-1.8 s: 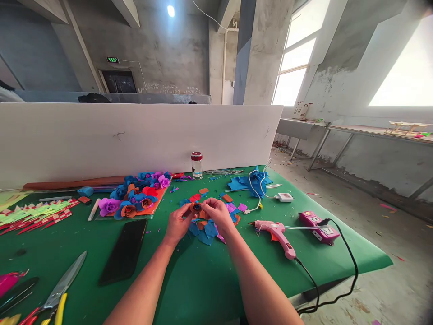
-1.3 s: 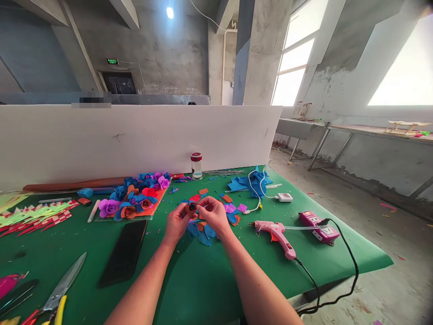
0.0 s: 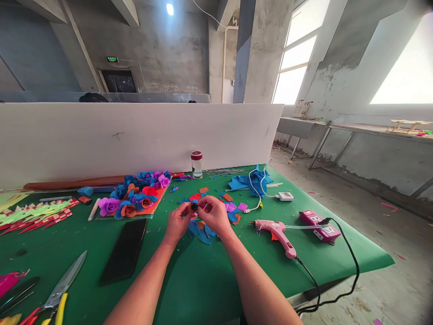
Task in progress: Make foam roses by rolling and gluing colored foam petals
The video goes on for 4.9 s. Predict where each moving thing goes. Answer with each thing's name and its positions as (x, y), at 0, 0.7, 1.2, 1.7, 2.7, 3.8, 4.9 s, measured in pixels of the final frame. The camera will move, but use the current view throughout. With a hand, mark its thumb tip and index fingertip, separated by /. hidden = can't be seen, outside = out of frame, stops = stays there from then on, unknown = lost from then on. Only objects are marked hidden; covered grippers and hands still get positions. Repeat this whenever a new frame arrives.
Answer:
right hand: (201, 209)/(198, 209) (201, 205)/(201, 210) (201, 202)/(204, 209) (202, 202)/(205, 209) (203, 199)/(205, 209) (202, 198)/(201, 207) (201, 206)/(200, 205)

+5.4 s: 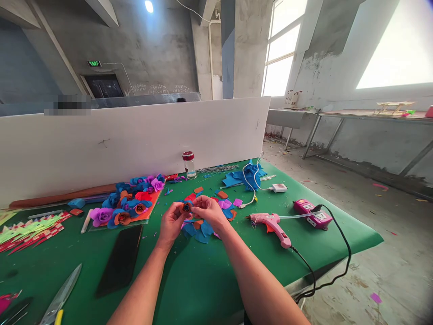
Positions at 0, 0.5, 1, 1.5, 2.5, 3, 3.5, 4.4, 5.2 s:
left hand: (191, 210)/(187, 209) (192, 212)/(193, 208) (193, 213)/(194, 209) (193, 213)/(194, 210) (190, 209)/(186, 207) (191, 211)/(188, 211) (186, 211)/(185, 214) (181, 211)/(180, 212) (179, 211)/(180, 214)
right hand: (191, 208)/(194, 206) (197, 199)/(195, 206) (194, 204)/(196, 206) (194, 204)/(196, 207) (192, 206)/(191, 205) (187, 212)/(187, 208) (190, 206)/(192, 196) (182, 215)/(185, 218) (189, 213)/(190, 215)

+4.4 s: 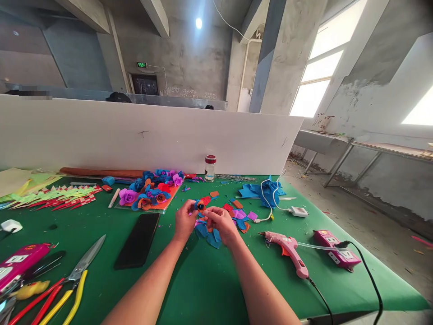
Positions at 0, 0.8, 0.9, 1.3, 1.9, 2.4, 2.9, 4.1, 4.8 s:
right hand: (204, 211)/(205, 215) (209, 212)/(209, 214) (210, 212)/(209, 213) (211, 212)/(209, 214) (210, 213)/(209, 216) (209, 214)/(209, 218) (212, 207)/(212, 207) (209, 211)/(203, 211) (213, 208)/(210, 212)

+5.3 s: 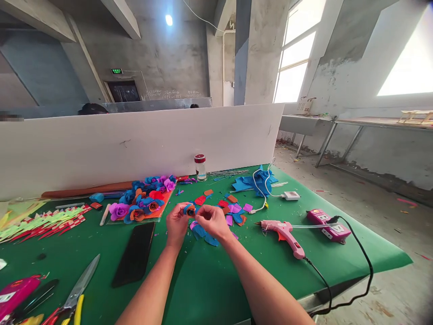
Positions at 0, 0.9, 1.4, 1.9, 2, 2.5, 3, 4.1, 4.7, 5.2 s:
left hand: (193, 210)/(192, 209) (200, 210)/(197, 214) (202, 211)/(198, 209) (203, 212)/(200, 210) (203, 212)/(200, 211) (203, 212)/(201, 211) (204, 212)/(199, 211) (198, 211)/(194, 217) (193, 211)/(192, 213) (193, 212)/(193, 214)
right hand: (198, 215)/(200, 219) (201, 209)/(201, 207) (210, 198)/(210, 208) (200, 208)/(201, 209) (200, 209)/(202, 210) (201, 209)/(202, 209) (218, 195)/(215, 202) (201, 208)/(202, 206) (198, 213)/(199, 213) (196, 214)/(197, 217)

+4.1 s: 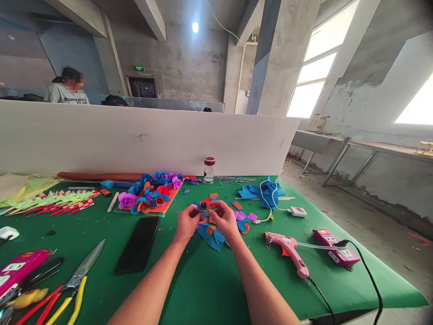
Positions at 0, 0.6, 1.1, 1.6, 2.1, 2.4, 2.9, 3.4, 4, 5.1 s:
right hand: (210, 209)/(210, 206) (207, 213)/(206, 213) (204, 214)/(205, 217) (209, 211)/(206, 213) (210, 208)/(209, 215) (210, 210)/(211, 216) (210, 211)/(209, 214) (209, 211)/(211, 214) (210, 213)/(211, 216) (210, 213)/(211, 213)

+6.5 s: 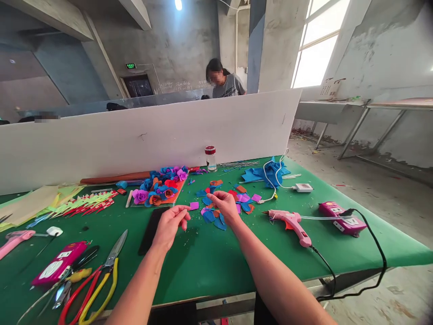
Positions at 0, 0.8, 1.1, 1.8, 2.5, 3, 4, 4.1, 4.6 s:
blue and orange foam rose: (210, 191) (210, 192) (215, 190) (218, 189) (218, 188) (217, 187) (214, 188) (213, 188) (201, 190)
left hand: (191, 209)/(192, 209) (203, 221)/(203, 228) (209, 250)/(207, 233) (169, 220)/(155, 208) (162, 214)/(153, 204) (151, 241)/(155, 233) (215, 205)/(212, 198) (215, 203)/(209, 199) (207, 199)/(204, 202)
right hand: (209, 194)/(213, 201) (210, 193)/(213, 201) (211, 194)/(214, 201) (213, 192)/(214, 199) (213, 191)/(214, 199) (212, 193)/(213, 201) (212, 195)/(215, 199) (210, 196)/(213, 200) (209, 196)/(210, 189)

